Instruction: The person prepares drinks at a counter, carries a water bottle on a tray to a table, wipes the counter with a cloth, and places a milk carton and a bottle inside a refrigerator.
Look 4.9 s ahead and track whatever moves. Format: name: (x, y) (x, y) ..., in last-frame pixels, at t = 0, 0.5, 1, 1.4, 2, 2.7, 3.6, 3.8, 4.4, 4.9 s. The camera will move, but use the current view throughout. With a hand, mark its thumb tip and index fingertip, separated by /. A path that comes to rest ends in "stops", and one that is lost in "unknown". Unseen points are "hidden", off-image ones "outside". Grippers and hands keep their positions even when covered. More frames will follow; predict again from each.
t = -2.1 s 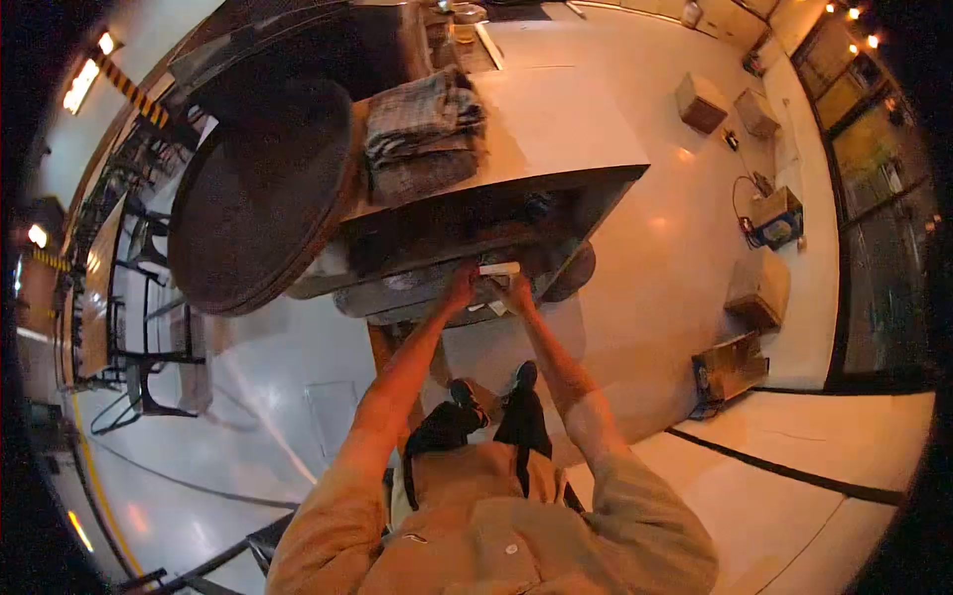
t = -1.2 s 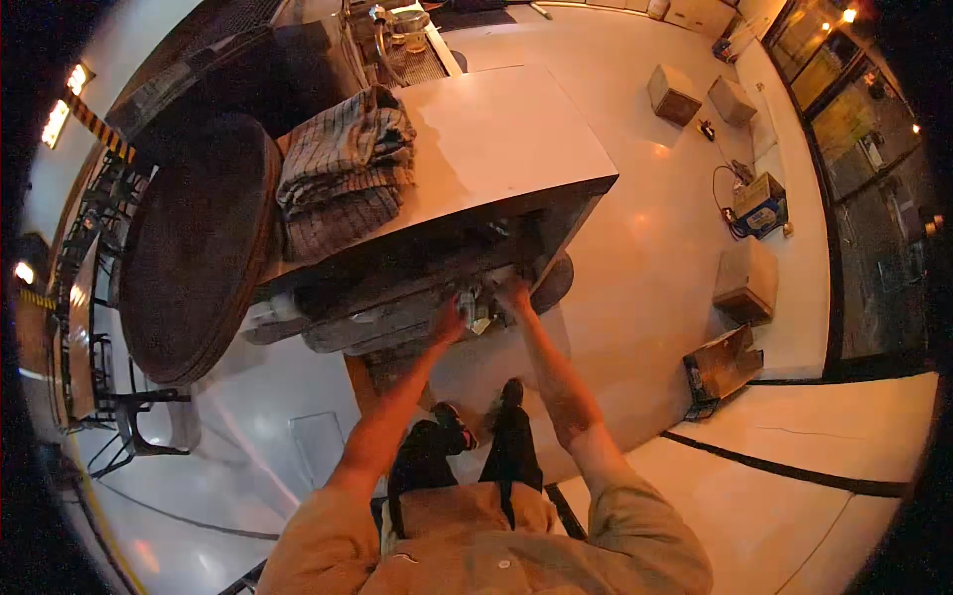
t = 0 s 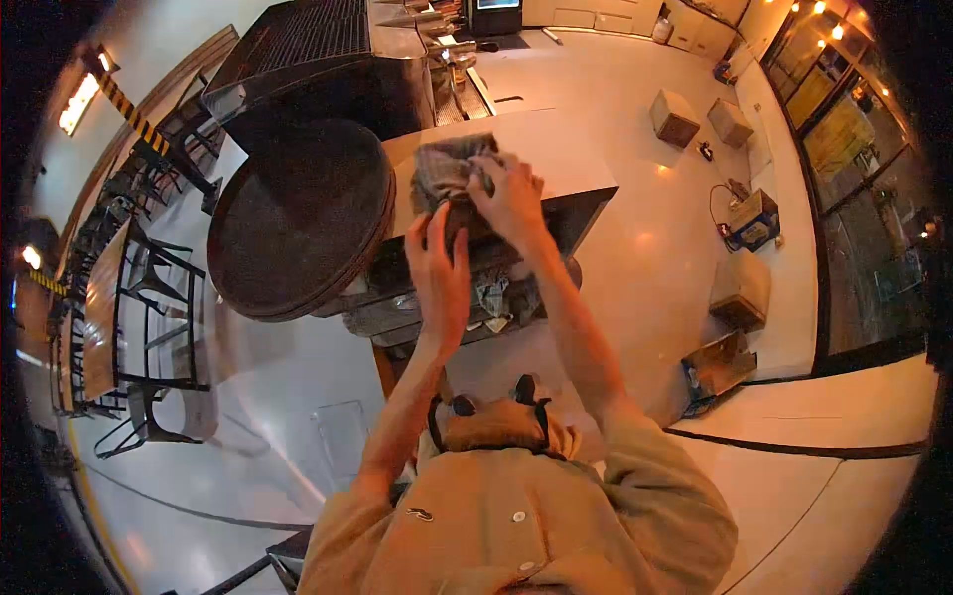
folded grey plaid cloth: (454, 164) (510, 139) (545, 144) (548, 148) (545, 148) (545, 148) (672, 175) (675, 154) (641, 74) (578, 28)
rumpled dark plaid cloth: (444, 204) (473, 172) (469, 173) (466, 178) (466, 178) (466, 178) (466, 178) (466, 178) (466, 178) hidden
left hand: (463, 233)/(447, 207) (479, 194)/(470, 179) (471, 194)/(455, 171) (461, 244)/(449, 210) (237, 292)/(217, 285) (228, 301)/(200, 303) (677, 186)/(639, 183) (686, 151)/(645, 159) (639, 71)/(624, 74) (581, 29)/(569, 33)
right hand: (473, 179)/(478, 160) (492, 154)/(492, 129) (557, 175)/(541, 152) (556, 186)/(537, 144) (374, 169)/(388, 151) (429, 139)/(453, 118) (699, 167)/(686, 168) (691, 149)/(680, 151) (656, 69)/(644, 71) (585, 20)/(576, 23)

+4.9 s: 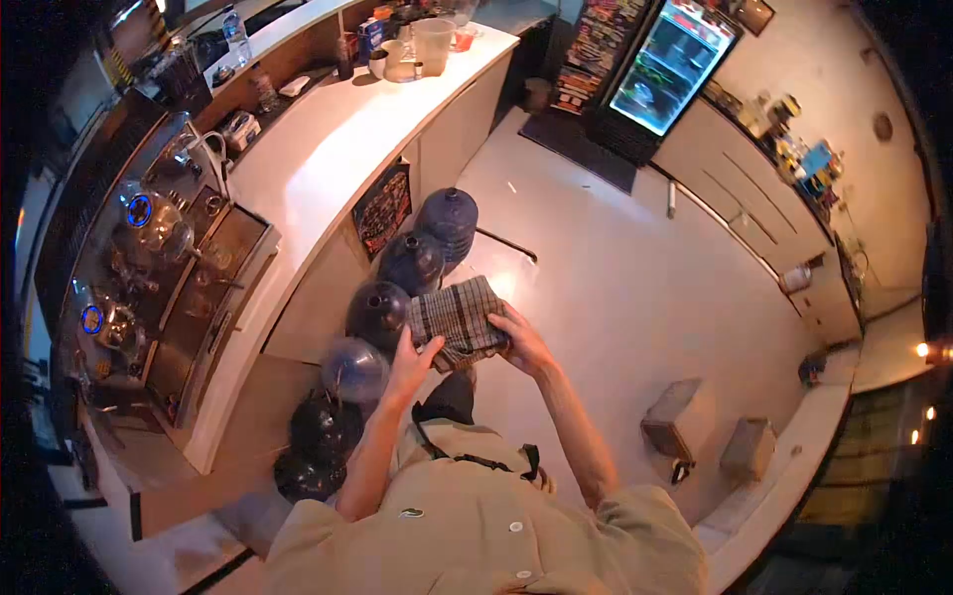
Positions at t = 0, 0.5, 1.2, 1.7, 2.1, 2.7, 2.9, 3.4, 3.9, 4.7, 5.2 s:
folded grey plaid cloth: (457, 321) (459, 115) (359, 101) (325, 166) (415, 98) (332, 164) stops
clear bottle of dark liquid: (344, 57) (344, 57) (344, 57) (344, 57) (344, 57) (344, 57) (344, 57) (343, 56) (352, 65) (393, 90) (380, 71)
left hand: (439, 336)/(428, 317) (428, 167)/(414, 165) (389, 170)/(385, 181) (371, 163)/(368, 169) (376, 161)/(375, 168) (376, 146)/(373, 157) (379, 153)/(379, 159) (363, 73)/(363, 76) (367, 75)/(343, 72) (409, 79)/(392, 80) (396, 63)/(378, 65)
right hand: (493, 314)/(484, 298) (468, 102)/(465, 99) (348, 100)/(347, 85) (326, 161)/(310, 152) (403, 98)/(398, 84) (338, 139)/(325, 127) (340, 68)/(348, 49) (338, 58)/(343, 43) (358, 55)/(352, 48) (373, 27)/(381, 14) (364, 34)/(377, 21)

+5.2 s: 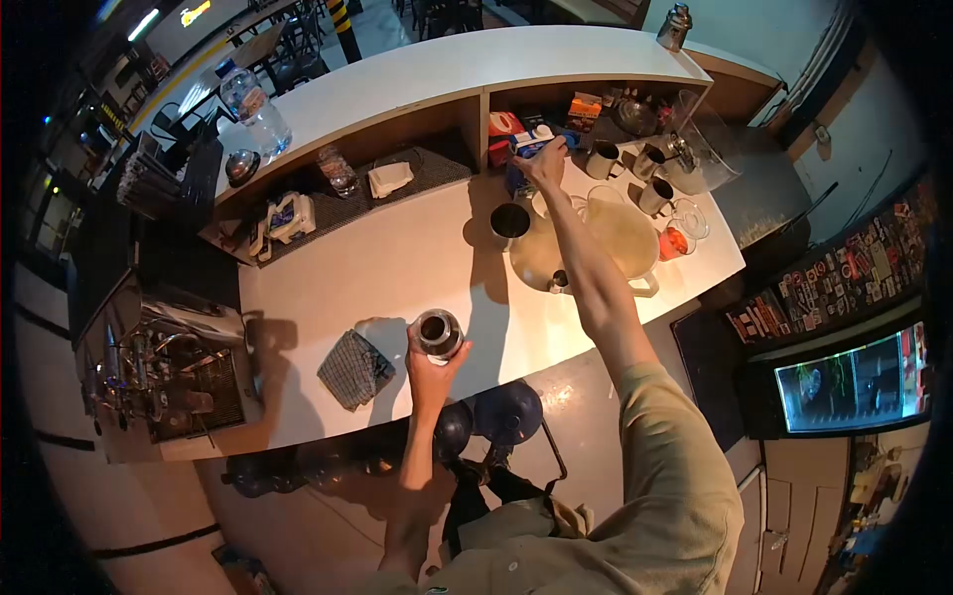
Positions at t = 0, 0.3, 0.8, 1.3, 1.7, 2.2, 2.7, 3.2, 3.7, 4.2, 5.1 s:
clear bottle of dark liquid: (438, 335) (439, 335) (449, 374) (637, 474) (792, 451) (871, 380) (890, 334) (886, 331) (885, 334) (886, 332) (878, 384)
blue milk carton: (530, 158) (526, 148) (585, 198) (705, 502) (811, 490) (868, 437) (889, 381) (890, 368) (887, 375) (883, 383) (864, 420)
glass refrigerator door: (852, 384) (852, 384) (852, 384) (852, 384) (852, 384) (852, 384) (852, 384) (888, 372) (886, 373) (886, 373) (884, 406)
left hand: (468, 343)/(436, 326) (473, 345)/(440, 324) (486, 393)/(456, 367) (641, 505)/(646, 478) (790, 476)/(803, 447) (868, 403)/(873, 381) (889, 348)/(892, 331) (886, 342)/(889, 326) (885, 346)/(887, 330) (886, 344)/(888, 332) (880, 397)/(883, 383)
right hand: (514, 159)/(554, 141) (510, 151)/(549, 129) (578, 217)/(644, 168) (704, 514)/(751, 503) (818, 488)/(835, 495) (877, 429)/(886, 437) (895, 371)/(901, 384) (896, 357)/(901, 369) (894, 364)/(898, 376) (891, 373)/(895, 385) (872, 410)/(878, 419)

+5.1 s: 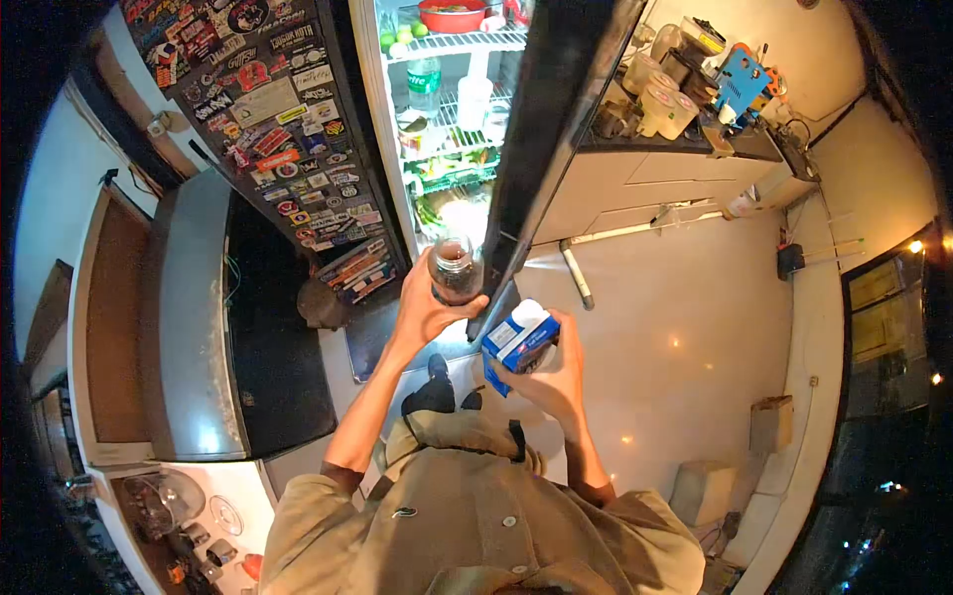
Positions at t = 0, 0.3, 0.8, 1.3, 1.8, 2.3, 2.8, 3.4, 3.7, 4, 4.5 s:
clear bottle of dark liquid: (454, 272) (430, 244) (420, 78) (441, 3) outside outside (441, 5) (441, 5) (441, 5) (441, 5) hidden
blue milk carton: (520, 345) (502, 342) (492, 101) outside outside (497, 1) (495, 6) (495, 6) (495, 6) (495, 6) hidden
glass refrigerator door: (554, 134) (620, 153) (655, 150) (655, 150) (655, 150) (655, 150) (655, 150) (681, 203) (655, 176) (573, 139) (502, 94)
left hand: (484, 299)/(458, 251) (462, 275)/(436, 235) (439, 99)/(415, 75) (455, 22)/(437, 0) (459, 17)/(439, 3) (460, 13)/outside (459, 26)/outside (508, 227)/(515, 210) (583, 294)/(580, 239) (558, 283)/(529, 241) (429, 199)/(402, 178)
right hand: (499, 358)/(543, 315) (478, 349)/(526, 309) (468, 75)/(525, 65) outside outside outside (471, 5)/outside (517, 343)/(525, 354) (542, 318)/(552, 294) (510, 316)/(540, 270) (511, 299)/(519, 267)

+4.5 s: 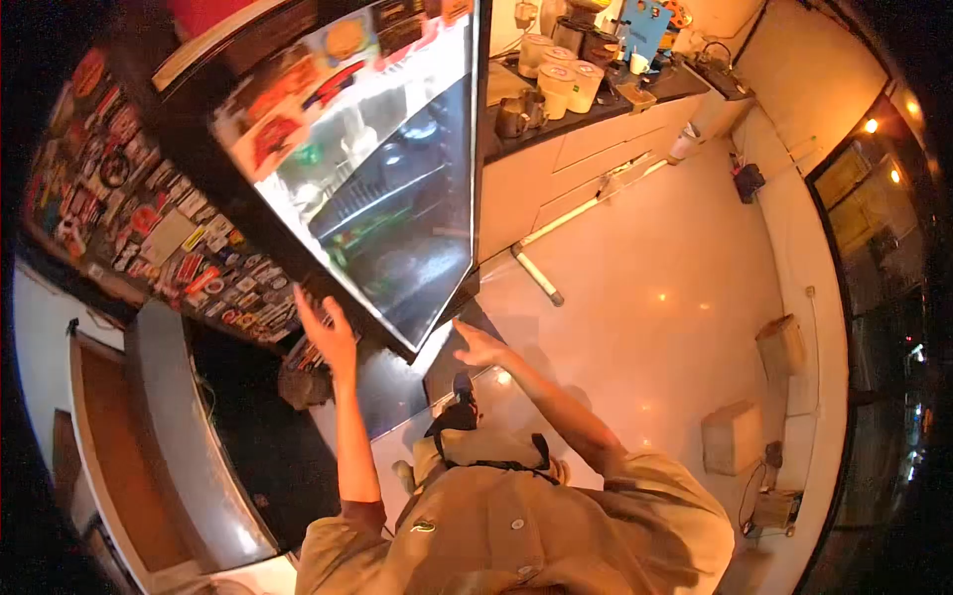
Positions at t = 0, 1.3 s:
glass refrigerator door: (357, 164) (392, 95)
left hand: (328, 299)/(297, 286) (304, 232)/(271, 249)
right hand: (454, 354)/(454, 316) (548, 217)/(551, 204)

